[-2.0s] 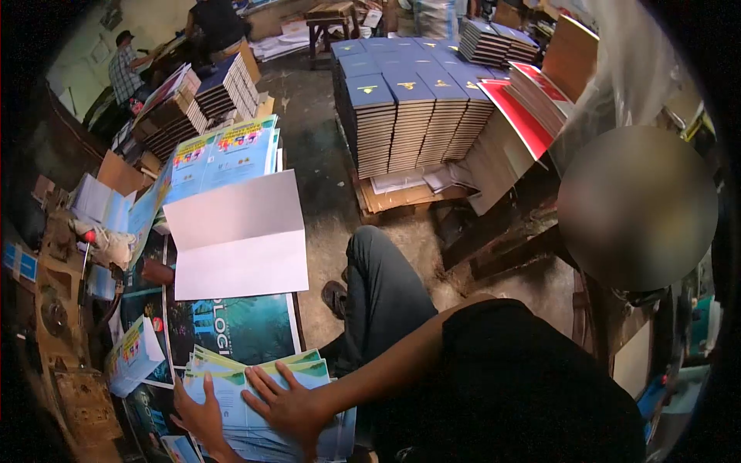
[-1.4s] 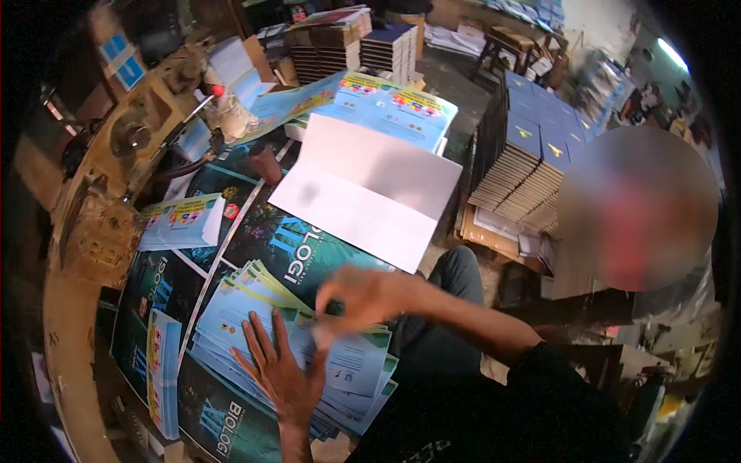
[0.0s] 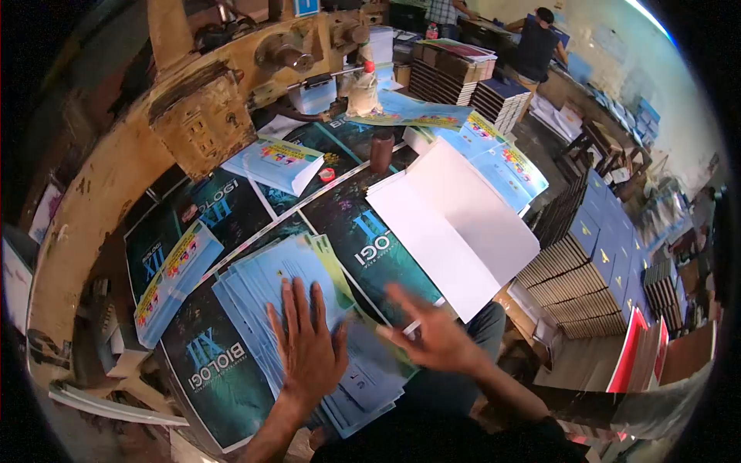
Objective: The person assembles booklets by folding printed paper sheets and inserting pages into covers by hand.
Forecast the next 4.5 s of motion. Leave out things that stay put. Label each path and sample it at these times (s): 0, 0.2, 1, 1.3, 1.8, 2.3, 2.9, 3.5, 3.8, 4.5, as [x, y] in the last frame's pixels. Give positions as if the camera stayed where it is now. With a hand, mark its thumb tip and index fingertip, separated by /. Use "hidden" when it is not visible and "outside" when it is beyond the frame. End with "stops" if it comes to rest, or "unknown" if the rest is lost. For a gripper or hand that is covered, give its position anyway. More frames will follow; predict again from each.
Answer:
blue cover sheet, white inside: [449, 226] [448, 220] [326, 316] hidden hidden hidden hidden hidden hidden hidden
blue cover sheet, white inside: hidden hidden [451, 220] [452, 219] [326, 311] hidden hidden hidden hidden hidden
blue cover sheet, white inside: hidden hidden hidden hidden [444, 225] [404, 242] [327, 316] hidden hidden hidden
blue cover sheet, white inside: hidden hidden hidden hidden hidden hidden [442, 226] [448, 214] [371, 276] hidden
blue cover sheet, white inside: hidden hidden hidden hidden hidden hidden hidden hidden [451, 216] [374, 264]
left hand: [346, 327]/[303, 285] [363, 334]/[314, 289] [360, 329]/[316, 288] [363, 330]/[336, 288] [356, 319]/[312, 280] [356, 316]/[310, 283] [302, 272]/[268, 249] [364, 330]/[328, 288] [370, 322]/[312, 270] [372, 319]/[325, 267]
right hand: [391, 331]/[393, 284] [440, 303]/[455, 245] [440, 298]/[452, 250] [478, 307]/[449, 268] [393, 353]/[392, 333] [455, 291]/[454, 272] [347, 407]/[342, 348] [430, 254]/[438, 234] [416, 283]/[404, 259] [423, 269]/[409, 246]

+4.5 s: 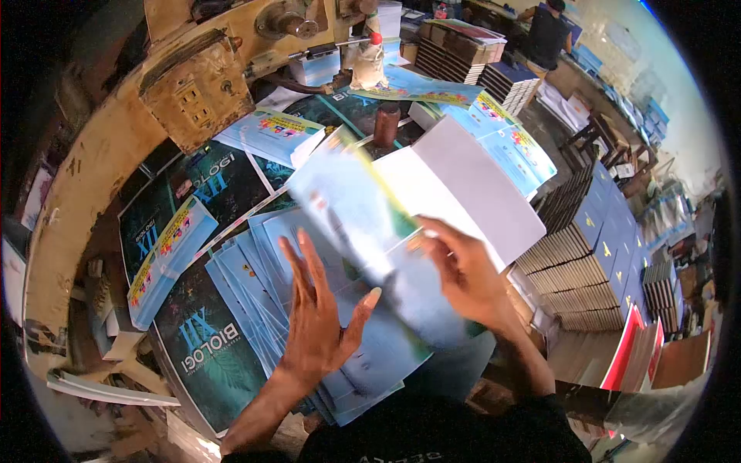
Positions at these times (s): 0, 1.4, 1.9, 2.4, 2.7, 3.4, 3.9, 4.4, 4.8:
fanned stack of folded blue covers: [303, 318] [309, 310] [308, 312] [309, 311] [310, 311] [312, 310] [313, 309] [320, 310] [320, 306]
blue cover sheet, white inside: hidden [459, 197] [339, 292] hidden hidden hidden hidden hidden hidden
blue cover sheet, white inside: hidden hidden [456, 191] [353, 286] hidden hidden hidden hidden hidden
blue cover sheet, white inside: hidden hidden hidden [460, 201] [458, 190] [341, 291] hidden hidden hidden
blue cover sheet, white inside: hidden hidden hidden hidden hidden [459, 192] [356, 282] hidden hidden
blue cover sheet, white inside: hidden hidden hidden hidden hidden hidden [466, 200] [472, 192] [346, 294]
left hand: [372, 302]/[323, 245] [371, 319]/[345, 265] [383, 321]/[332, 257] [374, 306]/[328, 248] [390, 323]/[333, 256] [377, 310]/[326, 255] [382, 302]/[331, 240] [385, 319]/[346, 256] [381, 315]/[335, 253]
right hand: [428, 251]/[415, 225] [459, 239]/[452, 203] [428, 241]/[443, 208] [397, 282]/[382, 260] [440, 242]/[450, 214] [426, 242]/[455, 203] [397, 277]/[388, 250] [475, 243]/[465, 205] [400, 275]/[406, 236]

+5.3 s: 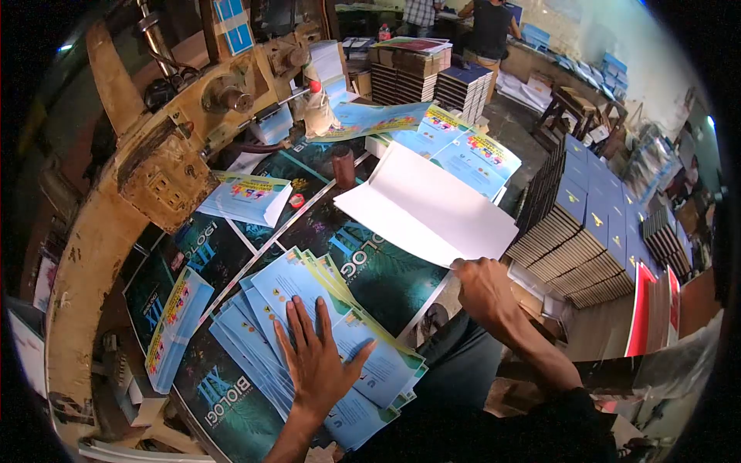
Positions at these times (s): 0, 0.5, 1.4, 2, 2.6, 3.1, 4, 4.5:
blue cover sheet, white inside: [426, 208] [424, 224] [328, 335] hidden hidden hidden hidden hidden
blue cover sheet, white inside: hidden hidden [425, 222] [356, 288] [327, 337] hidden hidden hidden
blue cover sheet, white inside: hidden hidden hidden [427, 221] [421, 216] [334, 327] hidden hidden
blue cover sheet, white inside: hidden hidden hidden hidden hidden [419, 222] [334, 327] [339, 322]
left hand: [370, 345]/[317, 303] [369, 343]/[316, 302] [368, 341]/[326, 298] [357, 331]/[304, 291] [371, 342]/[329, 302] [365, 337]/[313, 295] [342, 330]/[313, 296] [269, 345]/[237, 329]
right hand: [465, 285]/[464, 275] [439, 303]/[442, 273] [404, 312]/[403, 271] [429, 311]/[400, 281] [460, 295]/[438, 261] [404, 334]/[400, 290] [399, 388]/[391, 336] [376, 390]/[349, 312]

